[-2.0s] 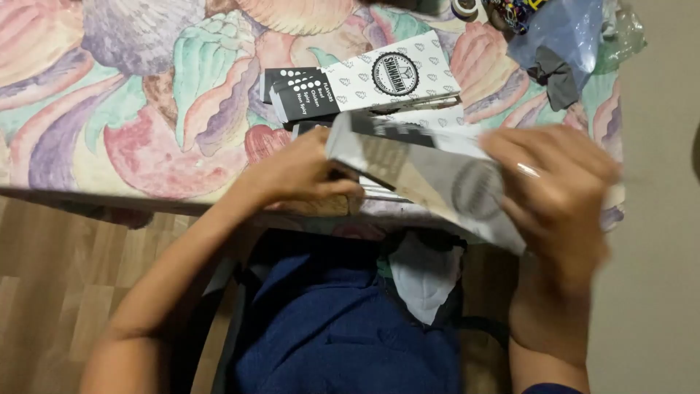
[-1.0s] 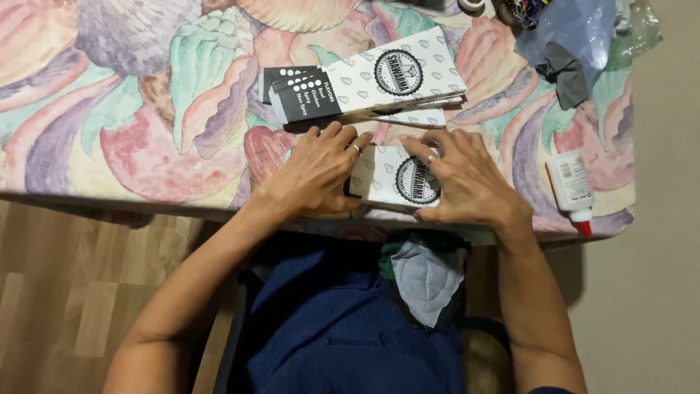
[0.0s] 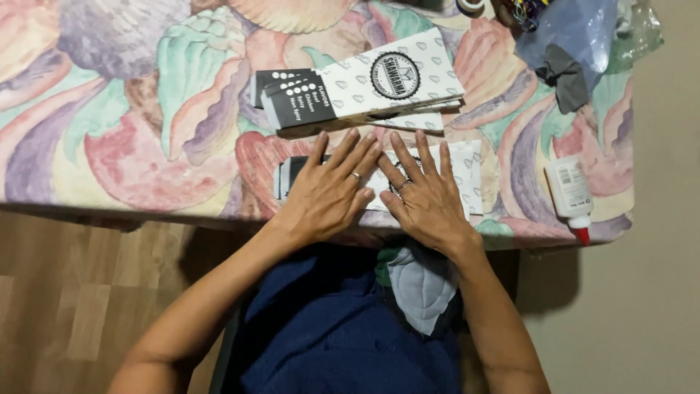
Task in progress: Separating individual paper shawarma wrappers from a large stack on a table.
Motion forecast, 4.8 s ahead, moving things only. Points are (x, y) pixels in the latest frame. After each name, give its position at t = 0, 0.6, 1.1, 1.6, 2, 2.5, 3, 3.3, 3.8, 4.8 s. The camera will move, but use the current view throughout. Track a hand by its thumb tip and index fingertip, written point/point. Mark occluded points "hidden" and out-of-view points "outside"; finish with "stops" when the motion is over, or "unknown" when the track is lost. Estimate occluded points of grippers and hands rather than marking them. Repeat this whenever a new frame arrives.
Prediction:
bundle of folded shawarma wrappers: (365, 83) (365, 83) (366, 78) (445, 66) (434, 163) (447, 349) (420, 262) (417, 233) (406, 244) (404, 283)
left hand: (371, 190)/(381, 146) (345, 128)/(345, 110) (339, 80)/(326, 104) (393, 88)/(390, 93) (413, 156)/(397, 145) (358, 114)/(351, 135) (394, 191)/(341, 206) (396, 229)/(373, 236) (405, 244)/(395, 233) (399, 212)/(354, 191)
right hand: (379, 195)/(373, 153) (443, 206)/(482, 139) (477, 187)/(483, 136) (483, 122)/(504, 99) (474, 150)/(492, 166) (499, 352)/(498, 349) (472, 274)/(462, 266) (434, 238)/(440, 235) (428, 234)/(430, 214) (447, 292)/(433, 281)

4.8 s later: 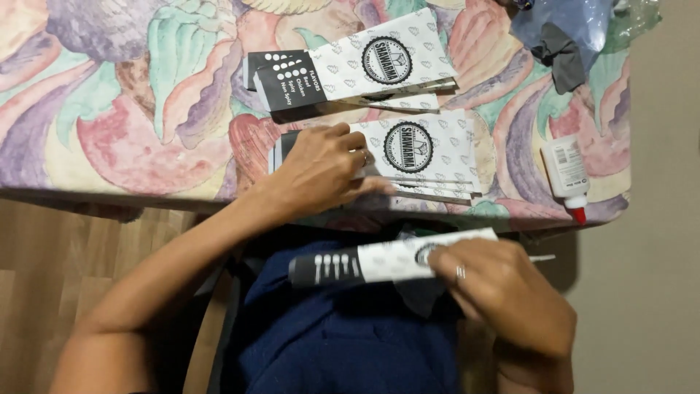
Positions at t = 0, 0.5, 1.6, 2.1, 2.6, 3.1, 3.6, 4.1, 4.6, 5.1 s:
bundle of folded shawarma wrappers: (399, 260) (405, 228) (398, 308) (405, 227) (400, 229) (389, 274) (395, 283) (393, 270) (407, 239) (396, 239)
paper shawarma wrapper: hidden hidden (390, 133) (381, 147) (381, 147) hidden hidden hidden hidden hidden
paper shawarma wrapper: hidden hidden hidden hidden hidden (393, 117) (386, 149) (383, 146) stops
left hand: (394, 193)/(350, 173) (390, 222)/(394, 222) (366, 113)/(359, 125) (391, 233)/(388, 237) (399, 232)/(387, 216) (376, 56)/(372, 64) (361, 138)/(370, 136) (400, 181)/(349, 178) (391, 243)/(362, 246) (406, 244)/(396, 235)
right hand: (442, 269)/(428, 258) (423, 231)/(423, 210) (436, 324)/(431, 318) (429, 236)/(433, 239) (414, 222)/(419, 202) (418, 331)/(423, 319) (431, 294)/(429, 294) (431, 275)/(427, 279) (422, 242)/(439, 253) (426, 231)/(419, 220)

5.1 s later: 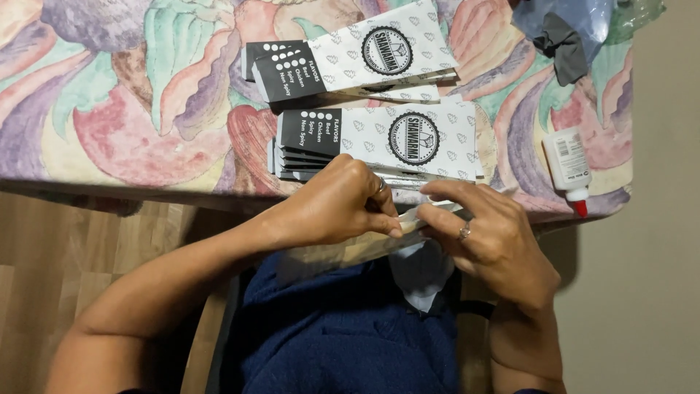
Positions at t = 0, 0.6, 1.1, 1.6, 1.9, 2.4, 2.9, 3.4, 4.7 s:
bundle of folded shawarma wrappers: (396, 232) (401, 285) (396, 316) (382, 280) (391, 249) (402, 220) (397, 225) (398, 251) (399, 223)
paper shawarma wrapper: hidden (411, 134) (393, 125) (387, 134) (382, 134) (382, 134) (382, 134) hidden hidden
paper shawarma wrapper: hidden hidden hidden hidden hidden hidden hidden (401, 117) (378, 130)
left hand: (406, 237)/(396, 228) (378, 57)/(381, 75) (376, 125)/(381, 119) (387, 156)/(394, 112) (407, 171)/(408, 139) (391, 214)/(388, 214) (403, 225)/(388, 210) (385, 51)/(380, 60) (398, 226)/(388, 215)
right hand: (426, 223)/(420, 212) (441, 345)/(446, 331) (437, 324)/(432, 317) (416, 283)/(417, 284) (437, 245)/(427, 246) (406, 227)/(413, 199) (406, 225)/(426, 203) (430, 310)/(432, 307) (413, 221)/(413, 202)

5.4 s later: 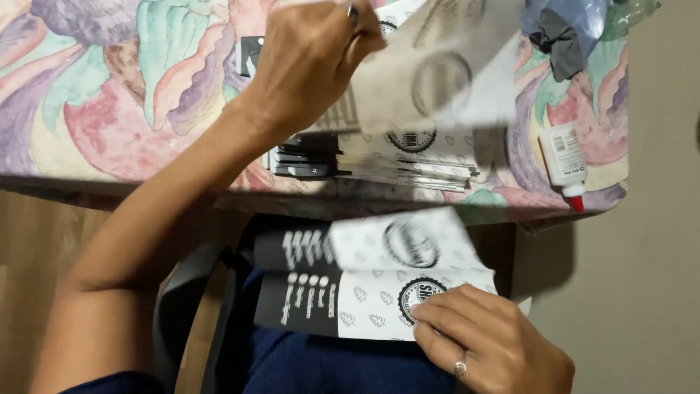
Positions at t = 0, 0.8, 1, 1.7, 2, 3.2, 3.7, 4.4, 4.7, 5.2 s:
stack of shawarma wrappers: (374, 153) (374, 153) (374, 153) (374, 153) (374, 153) (372, 135) (375, 144) (379, 145) (373, 149) (373, 149)
bundle of folded shawarma wrappers: (377, 279) (406, 232) (405, 224) (390, 227) (390, 281) hidden hidden hidden hidden hidden
paper shawarma wrapper: (405, 71) (377, 125) (377, 125) (377, 125) hidden hidden hidden hidden hidden hidden
paper shawarma wrapper: hidden hidden hidden (403, 174) (397, 94) hidden hidden hidden hidden hidden
left hand: (385, 32)/(367, 29) (406, 228)/(377, 217) (378, 220)/(378, 227) (382, 132)/(384, 152) (375, 52)/(369, 63) (360, 181)/(362, 90) (344, 185)/(366, 96) (367, 207)/(363, 98) (365, 160)/(370, 116) (350, 166)/(356, 110)
right hand: (414, 335)/(418, 331) (437, 240)/(423, 238) (424, 227)/(421, 220) (434, 253)/(441, 248) (426, 334)/(430, 324) (396, 194)/(396, 83) (408, 196)/(394, 101) (404, 195)/(401, 98) (365, 167)/(371, 116) (423, 163)/(454, 117)

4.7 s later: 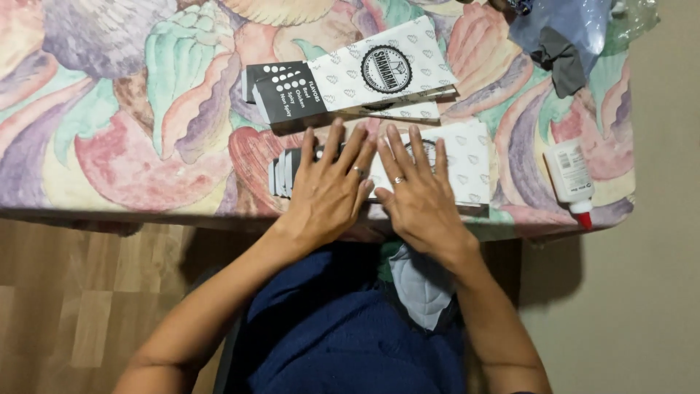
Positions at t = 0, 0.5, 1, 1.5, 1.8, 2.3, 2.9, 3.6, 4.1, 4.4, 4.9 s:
bundle of folded shawarma wrappers: hidden hidden hidden (368, 81) (368, 81) (353, 82) (364, 85) (374, 66) (416, 123) (453, 194) (444, 387)
paper shawarma wrapper: (355, 77) (355, 77) (361, 75) (436, 97) (404, 142) (376, 157) (375, 167) (375, 167) (375, 167) hidden hidden
paper shawarma wrapper: hidden hidden hidden hidden hidden hidden hidden hidden hidden (429, 91) (383, 153)
left hand: (371, 182)/(375, 138) (356, 187)/(361, 133) (330, 84)/(323, 103) (377, 105)/(379, 112) (385, 135)/(374, 144) (376, 190)/(362, 189) (351, 84)/(331, 80) (347, 36)/(340, 55) (414, 86)/(401, 88) (393, 67)/(388, 66) (356, 106)/(361, 122)
right hand: (372, 189)/(376, 139) (429, 182)/(458, 136) (468, 186)/(478, 131) (501, 149)/(529, 128) (434, 173)/(450, 153) (408, 104)/(409, 95) (397, 73)/(397, 59) (422, 35)/(430, 6) (463, 59)/(487, 39) (497, 148)/(501, 103) (507, 352)/(503, 354)

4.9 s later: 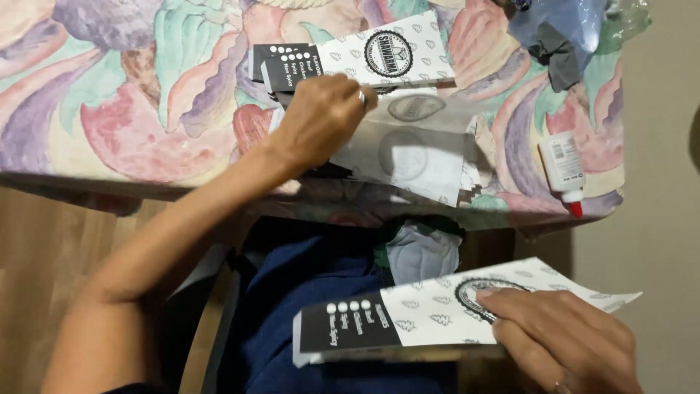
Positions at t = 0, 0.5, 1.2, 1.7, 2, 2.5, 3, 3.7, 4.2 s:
bundle of folded shawarma wrappers: (443, 314) (436, 278) (414, 206) (406, 223) (405, 258) (411, 294) (414, 211) (407, 221) (408, 314)
paper shawarma wrapper: hidden hidden hidden hidden (390, 147) (391, 126) (386, 137) (386, 137) hidden
paper shawarma wrapper: hidden hidden hidden hidden hidden hidden hidden (412, 181) (389, 139)
left hand: (360, 87)/(364, 103) (370, 149)/(365, 149) (396, 213)/(385, 218) (403, 223)/(399, 209) (372, 83)/(371, 96) (378, 142)/(369, 138) (380, 215)/(370, 226) (383, 157)/(381, 178) (365, 94)/(359, 112)
right hand: (499, 317)/(496, 320) (480, 317)/(473, 293) (426, 223)/(426, 199) (424, 217)/(432, 204) (435, 331)/(434, 320) (442, 327)/(435, 317) (441, 225)/(430, 213) (430, 222)/(448, 234) (437, 331)/(435, 330)

